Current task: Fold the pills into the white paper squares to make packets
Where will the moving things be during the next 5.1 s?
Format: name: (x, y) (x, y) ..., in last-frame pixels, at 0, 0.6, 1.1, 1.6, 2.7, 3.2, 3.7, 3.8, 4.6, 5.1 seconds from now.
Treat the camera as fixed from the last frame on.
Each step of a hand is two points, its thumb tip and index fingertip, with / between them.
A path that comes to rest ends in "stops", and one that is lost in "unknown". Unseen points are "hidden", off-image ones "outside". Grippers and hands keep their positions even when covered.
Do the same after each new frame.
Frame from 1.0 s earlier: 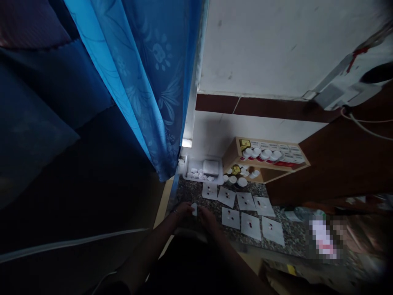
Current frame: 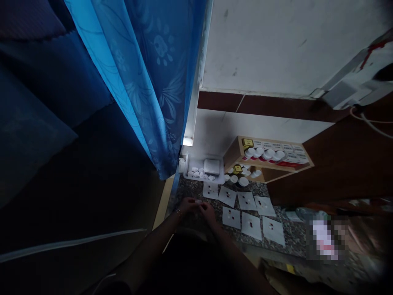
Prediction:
left hand: (200, 205)/(199, 204) (198, 207)/(195, 203) (200, 210)/(197, 204) (197, 209)/(199, 209) (198, 205)/(196, 208) (199, 207)/(195, 207) (198, 206)/(199, 207) (198, 206)/(198, 208) (198, 198)/(197, 198) (194, 199)/(194, 201)
right hand: (199, 204)/(197, 207) (200, 206)/(199, 206) (198, 207)/(200, 208) (201, 209)/(200, 211) (198, 207)/(196, 205) (199, 206)/(198, 206) (200, 206)/(199, 205) (200, 206)/(199, 206) (200, 200)/(204, 195) (197, 204)/(201, 198)

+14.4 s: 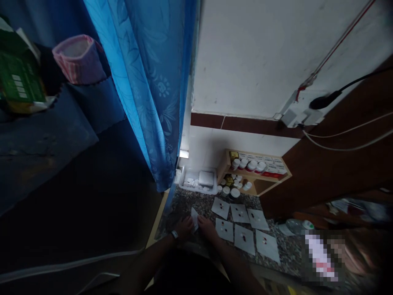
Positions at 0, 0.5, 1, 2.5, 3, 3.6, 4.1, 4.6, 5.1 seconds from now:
left hand: (192, 232)/(194, 225) (194, 230)/(195, 230) (193, 222)/(193, 225) unknown
right hand: (200, 226)/(195, 222) (200, 226)/(195, 221) (200, 226)/(195, 221) (198, 226)/(192, 217) (199, 227)/(195, 220) (201, 225)/(196, 219) (194, 226)/(193, 217) (205, 220)/(202, 219) (200, 220)/(199, 220)

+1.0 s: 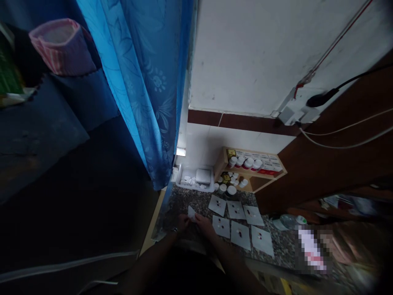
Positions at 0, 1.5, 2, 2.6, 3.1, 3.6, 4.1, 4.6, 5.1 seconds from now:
right hand: (197, 224)/(192, 219) (195, 223)/(189, 215) (196, 225)/(192, 218) (198, 223)/(193, 217) (191, 224)/(190, 215) (202, 217)/(199, 217) (197, 217)/(196, 218) (194, 220)/(191, 219) (199, 218)/(196, 214)

